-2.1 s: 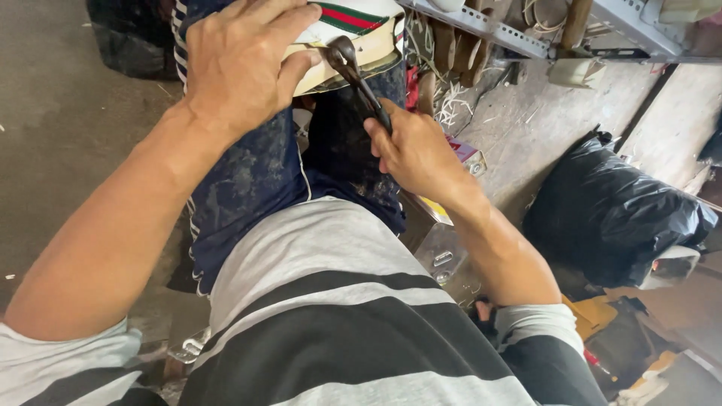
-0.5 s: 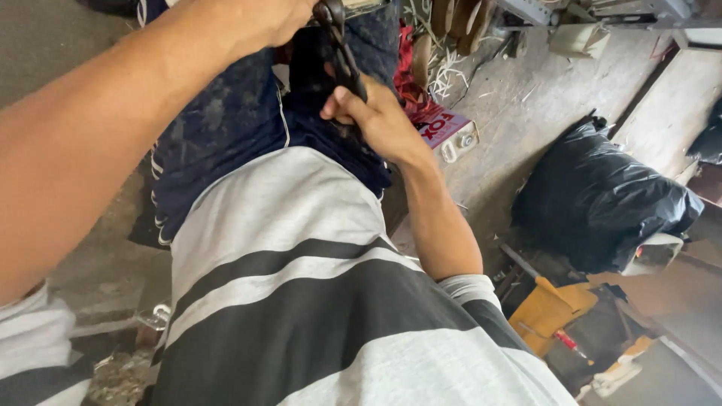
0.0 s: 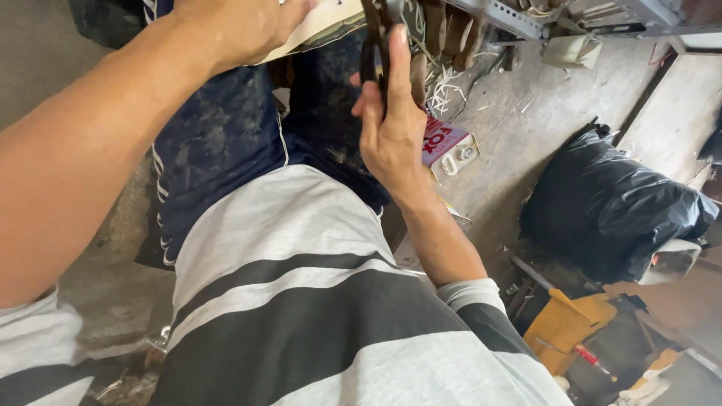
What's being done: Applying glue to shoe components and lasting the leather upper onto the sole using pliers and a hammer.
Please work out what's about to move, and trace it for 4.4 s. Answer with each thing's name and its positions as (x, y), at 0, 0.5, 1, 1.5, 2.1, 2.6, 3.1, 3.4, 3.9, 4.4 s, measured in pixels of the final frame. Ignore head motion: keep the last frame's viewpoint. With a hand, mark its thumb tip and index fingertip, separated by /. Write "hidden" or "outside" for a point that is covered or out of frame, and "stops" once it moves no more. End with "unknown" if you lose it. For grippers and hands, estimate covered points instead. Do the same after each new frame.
white shoe with green and red stripes: hidden hidden outside outside (283, 6) (287, 3) outside (293, 4) outside outside
dark metal pliers: (378, 51) (373, 39) (373, 55) (378, 51) (373, 61) (376, 72) (371, 21) (393, 38) (381, 79) (299, 93)
right hand: (366, 88)/(387, 38) (357, 73)/(376, 28) (366, 80)/(367, 71) (378, 82)/(386, 56) (385, 99)/(382, 68) (371, 100)/(361, 82) (372, 61)/(383, 11) (383, 62)/(413, 24) (363, 87)/(380, 50) (309, 123)/(302, 82)

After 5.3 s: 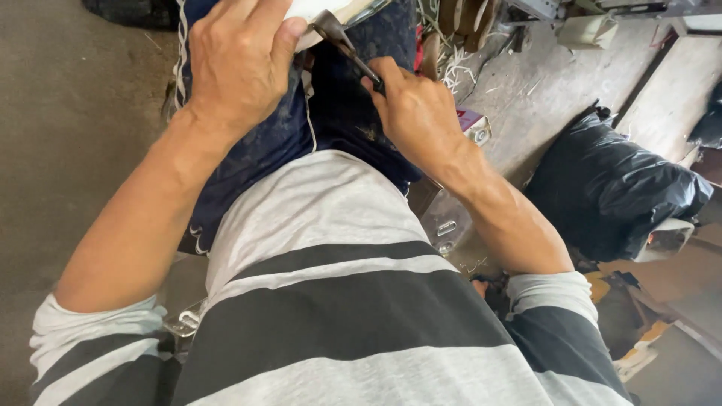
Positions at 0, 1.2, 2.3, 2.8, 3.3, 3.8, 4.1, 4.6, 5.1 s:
white shoe with green and red stripes: (314, 14) (315, 11) (322, 1) outside outside outside outside outside outside
dark metal pliers: (359, 62) (362, 81) (362, 53) (371, 47) (381, 46) (370, 56) (369, 62) (377, 55) (387, 44)
left hand: (296, 18)/outside (307, 17)/(285, 2) (311, 13)/outside (324, 10)/outside (323, 16)/outside (320, 10)/outside (329, 20)/outside (328, 13)/outside (326, 8)/outside
right hand: (368, 83)/(377, 68) (360, 104)/(360, 94) (363, 68)/(370, 57) (381, 63)/(397, 59) (394, 62)/(383, 49) (372, 64)/(389, 63) (380, 76)/(398, 70) (391, 73)/(380, 50) (404, 56)/(405, 49)

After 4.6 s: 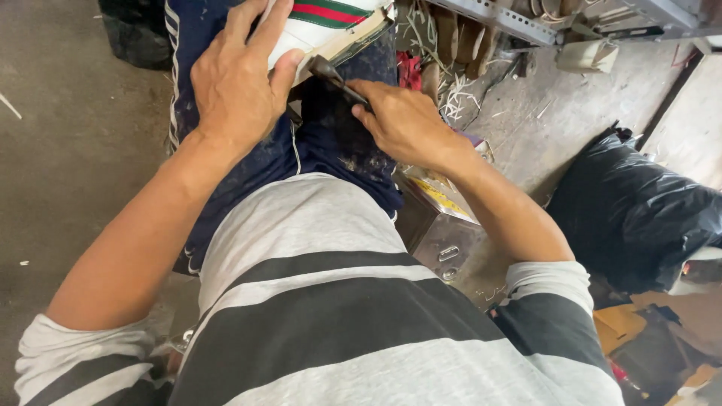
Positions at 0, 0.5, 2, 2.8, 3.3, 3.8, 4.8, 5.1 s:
white shoe with green and red stripes: (318, 28) (315, 35) (316, 36) (315, 42) (317, 38) stops
dark metal pliers: (350, 90) (359, 82) (365, 104) (378, 158) stops
hammer with wooden handle: outside outside outside outside (347, 46) (339, 65) (353, 95) (340, 91)
left hand: (293, 57)/outside (289, 53)/outside (305, 73)/(291, 4) (302, 52)/(294, 30) (320, 52)/(284, 30) (325, 62)/(286, 34) (330, 79)/(286, 32) (343, 101)/(281, 34)
right hand: (355, 107)/(347, 86) (367, 92)/(369, 85) (354, 110)/(360, 114) outside (338, 56)/(354, 40) (334, 83)/(346, 66) (336, 112)/(346, 99) (332, 103)/(343, 92)

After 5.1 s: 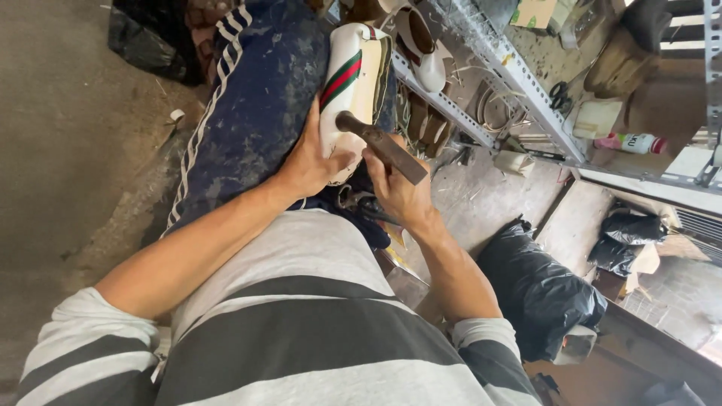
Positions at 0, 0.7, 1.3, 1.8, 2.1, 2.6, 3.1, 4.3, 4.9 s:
white shoe with green and red stripes: (352, 99) (350, 96) (347, 121) (401, 146) (379, 180) (380, 123) (348, 82) (356, 55) (356, 83)
dark metal pliers: (367, 206) (367, 206) (367, 206) (367, 206) (367, 210) (387, 200) (353, 169) (362, 126) (332, 153)
hammer with wooden handle: (384, 149) (371, 178) (552, 82) (542, 91) stops
left hand: (359, 153)/(319, 86) (352, 146)/(318, 81) (361, 140)/(351, 67) (391, 180)/(426, 107) (371, 200)/(356, 145) (380, 154)/(334, 63) (332, 114)/(336, 77) (322, 71)/(343, 39) (309, 103)/(345, 68)
right hand: (367, 155)/(374, 148) (352, 180)/(366, 174) (536, 81)/(541, 77) (443, 148)/(440, 133) (375, 210)/(383, 201) (379, 213)/(371, 199) (353, 187)/(353, 172) (361, 140)/(363, 147) (337, 169)/(334, 155)

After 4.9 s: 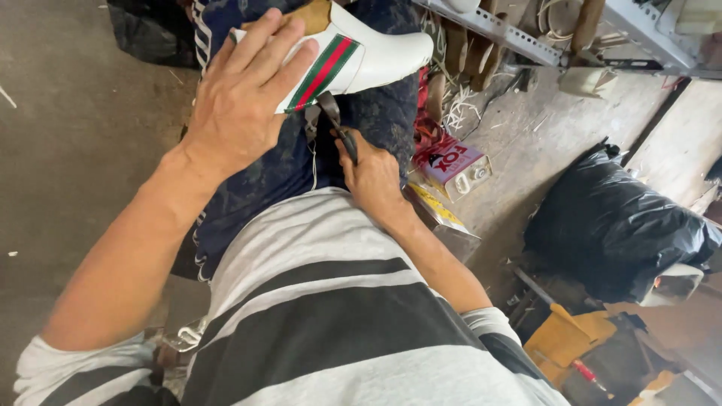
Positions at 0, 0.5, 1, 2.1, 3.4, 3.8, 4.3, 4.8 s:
white shoe with green and red stripes: (333, 59) (341, 63) hidden (348, 52) (348, 45) (350, 46) (339, 49) (339, 56)
dark metal pliers: (341, 130) (344, 129) (382, 109) (388, 128) (380, 117) (381, 143) (384, 106) (399, 195)
left hand: (286, 94)/(311, 46) (319, 81)/(316, 40) unknown
right hand: (344, 151)/(339, 136) (336, 152)/(326, 154) (377, 138)/(395, 109) (383, 142)/(384, 126) (380, 126)/(388, 129) (377, 145)/(377, 145) (386, 120)/(393, 85) (409, 169)/(378, 156)

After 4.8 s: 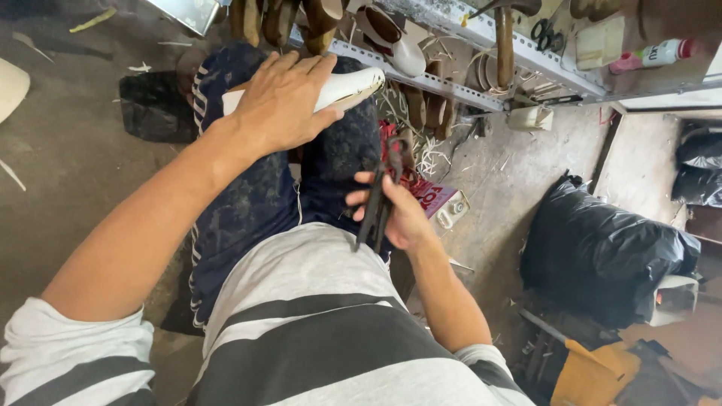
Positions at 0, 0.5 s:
dark metal pliers: (379, 194) (364, 167)
left hand: (338, 110)/(333, 55) (321, 122)/(325, 57)
right hand: (386, 177)/(358, 172) (356, 182)/(353, 176)

